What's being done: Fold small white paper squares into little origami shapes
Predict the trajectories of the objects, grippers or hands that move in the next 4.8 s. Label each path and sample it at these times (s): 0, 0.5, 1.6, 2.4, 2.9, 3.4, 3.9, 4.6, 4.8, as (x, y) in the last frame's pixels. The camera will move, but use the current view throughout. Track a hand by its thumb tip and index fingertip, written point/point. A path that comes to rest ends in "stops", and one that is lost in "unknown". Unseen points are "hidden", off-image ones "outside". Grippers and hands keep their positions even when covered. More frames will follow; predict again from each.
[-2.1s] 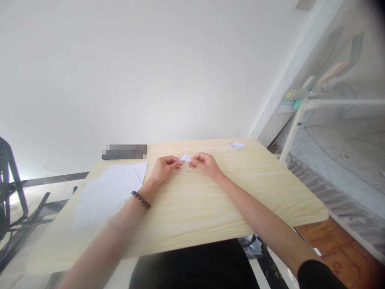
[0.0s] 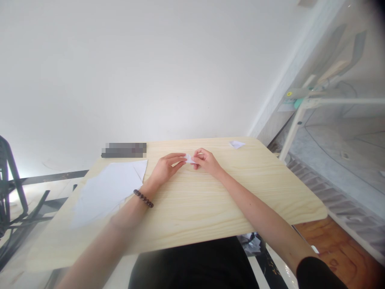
right hand: (193, 159)/(195, 158) (191, 161)/(186, 158) (189, 162)/(188, 161) (189, 162)/(187, 162) (190, 162)/(189, 162) (191, 161)/(192, 161) (191, 161)/(194, 161) (190, 162)/(190, 160) (189, 163)/(187, 162)

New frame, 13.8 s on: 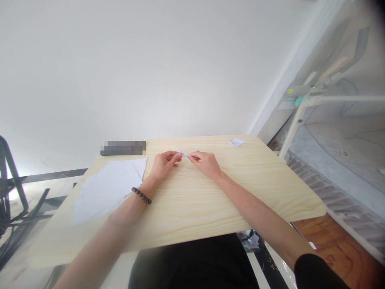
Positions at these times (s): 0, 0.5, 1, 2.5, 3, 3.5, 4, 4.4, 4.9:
left hand: (181, 155)/(182, 156) (184, 158)/(184, 155) (183, 159)/(184, 158) (184, 160)/(185, 158) (186, 164)/(184, 155) (182, 156)/(186, 157) (186, 159)/(189, 162) (185, 159)/(187, 159) (184, 159)/(185, 158)

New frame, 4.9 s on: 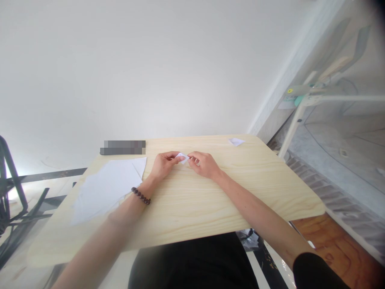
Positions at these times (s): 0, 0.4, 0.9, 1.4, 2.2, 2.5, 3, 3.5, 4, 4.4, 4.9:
left hand: (184, 159)/(184, 157) (183, 156)/(184, 156) (183, 157)/(183, 157) (185, 161)/(185, 158) (185, 158)/(186, 162) (186, 161)/(186, 162) (185, 161)/(183, 164) (184, 160)/(183, 163) (185, 162)/(183, 165) (182, 157)/(184, 161) (182, 157)/(182, 157)

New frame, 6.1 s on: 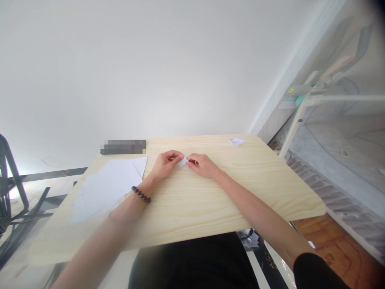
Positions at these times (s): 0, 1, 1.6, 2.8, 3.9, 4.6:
small white origami paper: (183, 161) (182, 156) (184, 157) (185, 159) (185, 152) (185, 154)
left hand: (183, 157)/(184, 158) (184, 163)/(184, 163) (182, 157)/(187, 160) (187, 161)/(187, 160) (176, 150)/(178, 150) (178, 152)/(179, 153)
right hand: (189, 164)/(187, 165) (191, 159)/(189, 163) (192, 158)/(189, 160) (191, 159)/(189, 161) (197, 150)/(194, 151) (191, 161)/(189, 158)

